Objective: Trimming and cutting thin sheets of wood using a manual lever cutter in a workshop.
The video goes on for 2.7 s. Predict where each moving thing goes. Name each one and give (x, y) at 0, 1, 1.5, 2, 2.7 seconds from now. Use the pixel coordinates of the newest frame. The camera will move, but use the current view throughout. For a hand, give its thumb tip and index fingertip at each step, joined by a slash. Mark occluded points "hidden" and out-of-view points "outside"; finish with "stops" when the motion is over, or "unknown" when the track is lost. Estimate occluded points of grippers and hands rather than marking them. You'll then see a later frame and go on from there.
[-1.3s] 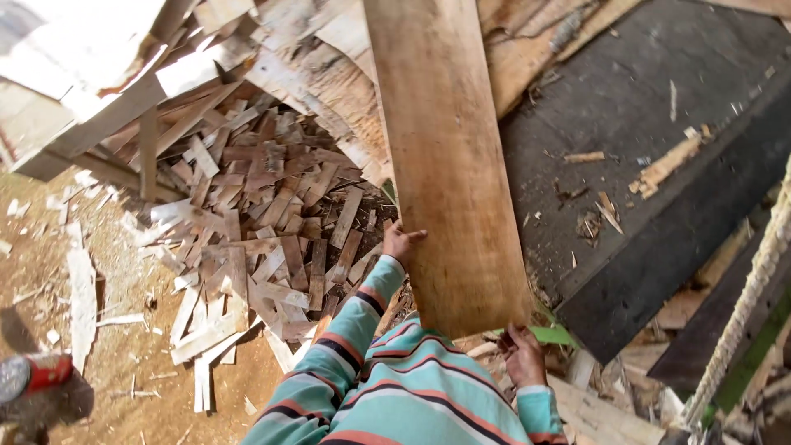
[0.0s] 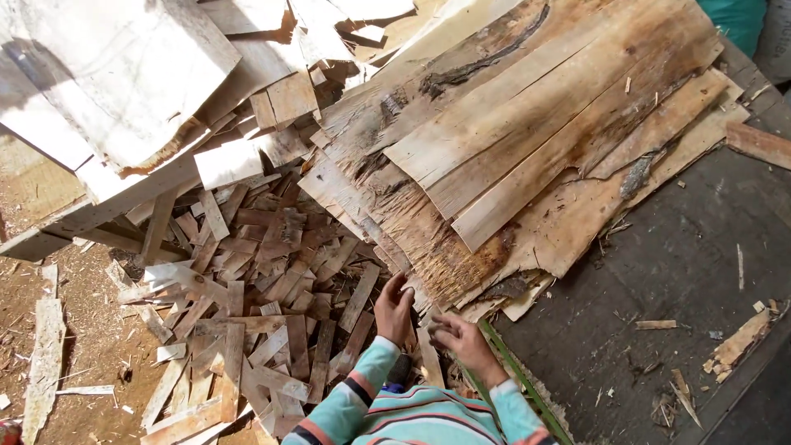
pale tapered veneer sheet with splits: (519, 105) (482, 105) (496, 145) (483, 214) (503, 288)
narrow rough-edged veneer strip: (581, 133) (581, 133) (558, 138) (576, 231) (620, 374)
left hand: (410, 284)/(401, 268) (433, 198)/(427, 202) (453, 294)/(448, 300) (409, 386)/(411, 392) (386, 370)/(391, 360)
right hand: (436, 329)/(432, 313) (461, 327)/(460, 319) (513, 309)/(499, 303) (521, 392)/(523, 373) (493, 444)/(485, 420)

